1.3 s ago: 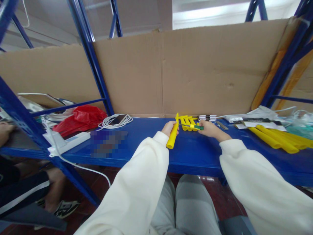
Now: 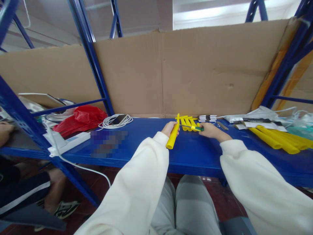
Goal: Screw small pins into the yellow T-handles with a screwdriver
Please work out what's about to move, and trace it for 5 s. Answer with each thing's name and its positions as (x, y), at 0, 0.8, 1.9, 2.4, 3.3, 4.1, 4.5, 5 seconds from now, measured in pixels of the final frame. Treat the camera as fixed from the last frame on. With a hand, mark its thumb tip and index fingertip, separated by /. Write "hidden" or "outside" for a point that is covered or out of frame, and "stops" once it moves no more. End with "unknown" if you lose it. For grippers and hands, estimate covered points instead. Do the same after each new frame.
yellow plastic T-handle: (174, 133) (174, 133) (174, 133) (174, 133) (176, 135) (180, 136) (180, 136) (177, 135)
green and yellow screwdriver: (194, 127) (194, 127) (194, 127) (195, 127) (189, 134) stops
left hand: (176, 123)/(180, 125) (176, 123)/(180, 125) (177, 123)/(180, 125) (176, 122)/(180, 124) (180, 122)/(184, 125) (187, 125)/(189, 126) (187, 125)/(189, 127) (182, 122)/(187, 125)
right hand: (200, 132)/(198, 130) (199, 132)/(197, 131) (200, 132)/(198, 131) (200, 131)/(198, 129) (192, 133)/(190, 132) (190, 127)/(192, 128) (191, 127)/(191, 129) (195, 125)/(194, 126)

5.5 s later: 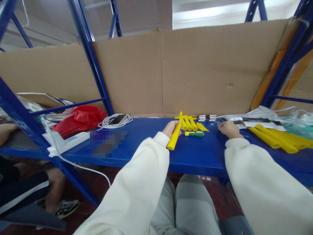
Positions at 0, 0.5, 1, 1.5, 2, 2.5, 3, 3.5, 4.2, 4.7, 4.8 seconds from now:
yellow plastic T-handle: (176, 134) (182, 132) (209, 127) (188, 126) (168, 125) (169, 133) stops
green and yellow screwdriver: (189, 134) (189, 134) (189, 134) (189, 134) (189, 134) (189, 134) (189, 134) (189, 134) (191, 124) stops
left hand: (179, 121)/(183, 123) (185, 121)/(191, 122) (209, 118)/(214, 118) unknown
right hand: (220, 127)/(219, 128) (219, 124)/(218, 126) (219, 122)/(218, 122) (217, 125)/(214, 124) (211, 128)/(206, 126) (213, 127)/(209, 125) (206, 120)/(203, 120) (191, 135)/(190, 134) (194, 126)/(192, 124) stops

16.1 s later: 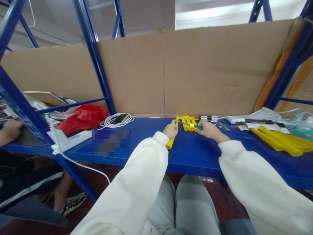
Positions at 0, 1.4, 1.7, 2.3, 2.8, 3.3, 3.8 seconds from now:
green and yellow screwdriver: (193, 126) (193, 126) (193, 126) (191, 133) (189, 136) stops
right hand: (198, 130)/(197, 127) (198, 131)/(197, 127) (199, 131)/(197, 127) (198, 135)/(195, 132) (184, 133)/(185, 134) (179, 134)/(179, 134) (178, 132)/(177, 133)

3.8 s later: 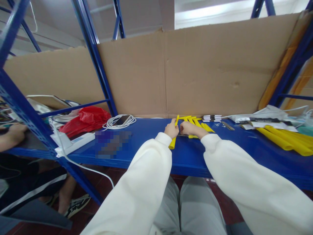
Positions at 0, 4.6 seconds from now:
right hand: (180, 133)/(180, 134) (232, 121)/(226, 121)

